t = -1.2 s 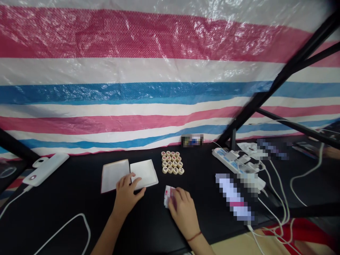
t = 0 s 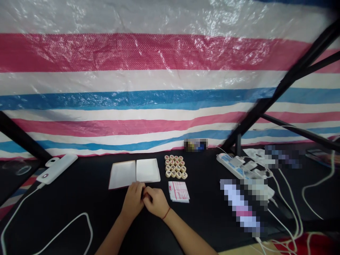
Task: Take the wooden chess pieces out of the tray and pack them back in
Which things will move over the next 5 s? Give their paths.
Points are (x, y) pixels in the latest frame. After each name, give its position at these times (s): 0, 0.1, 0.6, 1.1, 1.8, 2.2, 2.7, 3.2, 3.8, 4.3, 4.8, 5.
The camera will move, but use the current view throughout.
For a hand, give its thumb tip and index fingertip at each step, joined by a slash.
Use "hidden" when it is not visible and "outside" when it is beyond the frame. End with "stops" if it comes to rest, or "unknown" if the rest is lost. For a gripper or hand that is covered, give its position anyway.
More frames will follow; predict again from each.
right hand: (147, 197)/(144, 198) (149, 197)/(145, 199) (148, 195)/(143, 200) (148, 194)/(144, 199) (148, 194)/(143, 199) (148, 194)/(143, 199) (148, 194)/(143, 199) (148, 195)/(143, 199) (148, 194)/(143, 199) (148, 195)/(143, 199) (149, 193)/(144, 197) (166, 191)/(161, 188)

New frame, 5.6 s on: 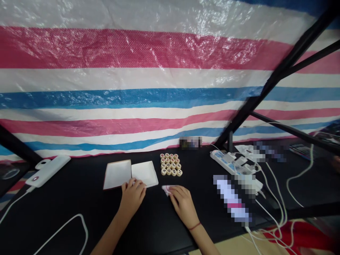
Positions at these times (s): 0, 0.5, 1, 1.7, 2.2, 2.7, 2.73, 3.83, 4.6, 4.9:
white box tray: (144, 174) (146, 181) (145, 181) (147, 182) (148, 185) (152, 191) stops
folded red and white chessboard sheet: (170, 190) (144, 186) (141, 181) (148, 192) stops
round wooden chess piece: (163, 156) (163, 156) (163, 156) (156, 160) (150, 164) (141, 176) (141, 176) (141, 177) hidden hidden
left hand: (144, 188)/(146, 188) (142, 198)/(144, 194) (142, 198)/(144, 197) (141, 196)/(144, 196) (143, 202)/(146, 200) (140, 184)/(140, 171) (140, 184)/(140, 171) (141, 182)/(141, 172) (142, 179)/(145, 174) (143, 179)/(145, 172)
right hand: (172, 193)/(167, 191) (145, 188)/(143, 186) (142, 188)/(142, 186) (159, 158)/(160, 155) (150, 166)/(148, 163) (145, 180)/(139, 176) (144, 180)/(139, 176) (146, 180)/(140, 179) (164, 157)/(166, 154) unknown

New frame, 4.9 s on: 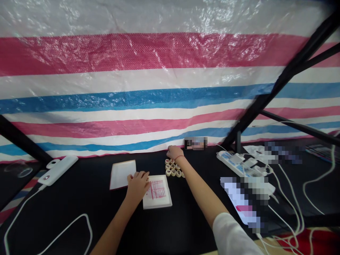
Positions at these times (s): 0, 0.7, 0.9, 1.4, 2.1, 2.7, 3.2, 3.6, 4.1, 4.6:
round wooden chess piece: (176, 157) (176, 157) (176, 157) (176, 157) (176, 157) (172, 157) (169, 157) (166, 156) (162, 179) (158, 182)
left hand: (147, 180)/(149, 172) (147, 181)/(149, 176) (147, 181)/(149, 176) (151, 182)/(152, 177) (150, 182)/(152, 176) (154, 183)/(156, 174) (153, 183)/(157, 174) (152, 183)/(157, 176) (152, 184)/(156, 176) (155, 186)/(157, 176)

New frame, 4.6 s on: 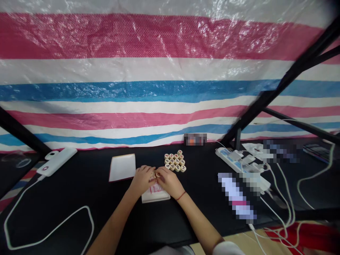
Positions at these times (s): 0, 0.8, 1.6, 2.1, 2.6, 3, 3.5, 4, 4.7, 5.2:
round wooden chess piece: (180, 152) (180, 152) (177, 148) (161, 174) stops
round wooden chess piece: (166, 156) (166, 156) (166, 156) (166, 156) (166, 156) (166, 156) (166, 156) (160, 163) (150, 175) (152, 178)
left hand: (154, 179)/(156, 169) (157, 179)/(158, 169) (157, 178)/(158, 167) (155, 179)/(157, 169) (160, 176)/(162, 171) (158, 178)/(160, 169) (161, 176)/(161, 170) (152, 175)/(153, 167) (145, 181)/(147, 174) (146, 189)/(145, 189)
right hand: (160, 177)/(155, 175) (170, 161)/(167, 158) (176, 149)/(175, 147) (162, 175)/(159, 175) (166, 175)/(162, 176) (165, 177)/(158, 174) (170, 165)/(168, 161) (164, 156)/(165, 153) (145, 180)/(144, 174) (153, 178)/(153, 176)

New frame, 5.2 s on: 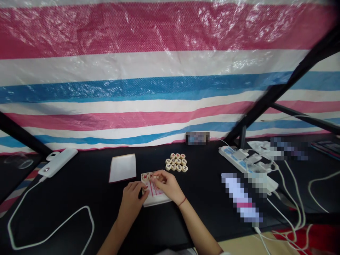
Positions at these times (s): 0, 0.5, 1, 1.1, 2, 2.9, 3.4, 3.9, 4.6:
round wooden chess piece: (152, 179) (148, 184) (143, 183) (143, 183) (144, 183) (145, 182) (145, 182) hidden hidden
round wooden chess piece: (173, 156) (173, 156) (173, 156) (173, 156) (173, 156) (168, 152) (165, 150) (147, 178) hidden
left hand: (146, 190)/(145, 190) (146, 187)/(146, 184) (141, 187)/(143, 182) (142, 187)/(143, 182) (142, 187)/(144, 183) (141, 187)/(143, 183) (141, 185)/(141, 178) (146, 185)/(147, 177) (154, 187)/(154, 186)
right hand: (153, 180)/(154, 177) (152, 188)/(149, 183) (149, 190)/(142, 188) (149, 190)/(142, 186) (148, 188)/(145, 184) (169, 154)/(171, 152) (163, 156)/(163, 152) (144, 182)/(145, 176) (163, 178)/(163, 176)

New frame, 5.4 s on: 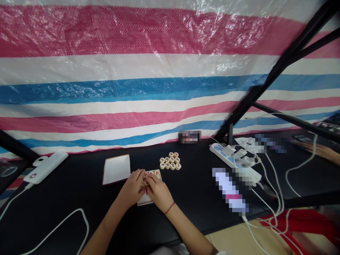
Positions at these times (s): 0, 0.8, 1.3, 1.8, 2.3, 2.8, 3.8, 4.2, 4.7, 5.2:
round wooden chess piece: (171, 154) (169, 152) (158, 157) (150, 174) (141, 182) (145, 182) (152, 181) hidden hidden hidden
round wooden chess piece: (176, 154) (176, 154) (176, 154) (176, 154) (176, 154) (176, 154) (176, 154) (176, 154) (176, 151) (162, 167)
left hand: (144, 185)/(147, 172) (150, 183)/(151, 170) (150, 175)/(149, 162) (144, 179)/(147, 176) (146, 180)/(146, 180) (156, 186)/(156, 186) (149, 186)/(152, 172) (155, 183)/(158, 170) (155, 181)/(161, 172) (158, 175)/(160, 165)
right hand: (150, 186)/(143, 183) (168, 154)/(168, 152) (157, 159)/(157, 155) (154, 173)/(154, 171) (167, 173)/(168, 173) (165, 179)/(164, 178) (156, 183)/(154, 184) (174, 154)/(175, 151) (174, 154)/(175, 152) (156, 169)/(158, 168)

